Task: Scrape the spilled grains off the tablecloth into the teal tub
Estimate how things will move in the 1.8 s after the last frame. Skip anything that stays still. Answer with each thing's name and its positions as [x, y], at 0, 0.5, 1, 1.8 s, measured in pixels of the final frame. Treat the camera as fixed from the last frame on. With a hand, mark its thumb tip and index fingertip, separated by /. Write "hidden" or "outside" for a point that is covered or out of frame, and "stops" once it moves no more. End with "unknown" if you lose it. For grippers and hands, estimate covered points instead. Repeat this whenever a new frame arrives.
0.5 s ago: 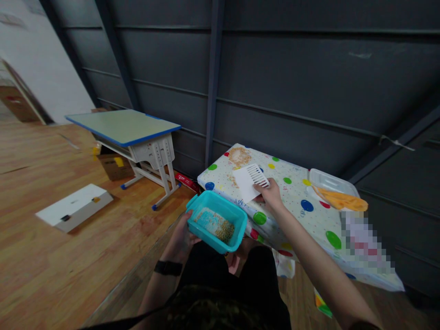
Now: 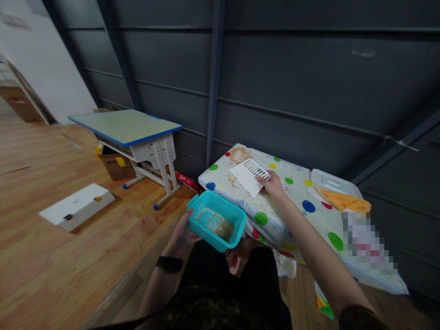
white slotted plastic scraper: [249, 176] [243, 183] [244, 179] [240, 174]
right hand: [256, 177]/[262, 175] [252, 184]/[255, 178] [255, 181]/[258, 175] [248, 174]/[250, 169]

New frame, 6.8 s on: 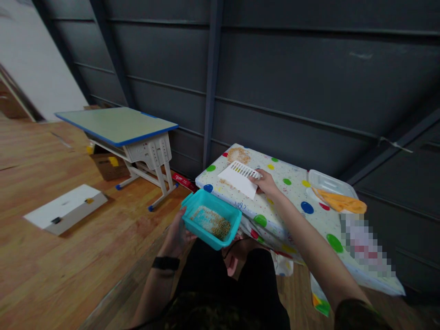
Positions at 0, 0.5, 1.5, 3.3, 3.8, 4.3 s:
white slotted plastic scraper: [240, 179] [232, 184] [243, 175] [259, 169] [259, 169] hidden
right hand: [249, 177]/[252, 173] [242, 182]/[245, 175] [252, 175]/[255, 169] [267, 169]/[271, 164] [267, 170]/[271, 168] unknown

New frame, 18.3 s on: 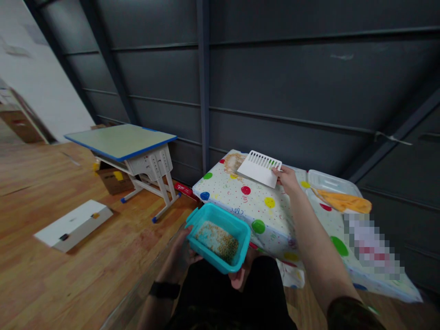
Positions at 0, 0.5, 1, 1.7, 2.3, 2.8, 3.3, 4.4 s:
white slotted plastic scraper: [260, 169] [259, 178] [253, 186] [260, 197] [256, 202] [255, 199] [256, 197] [255, 195]
right hand: [271, 169]/[271, 167] [270, 179]/[270, 178] [265, 187]/[265, 186] [272, 199]/[271, 197] [272, 204]/[270, 201] [270, 201]/[268, 199] [270, 200]/[269, 197] [268, 197]/[267, 195]

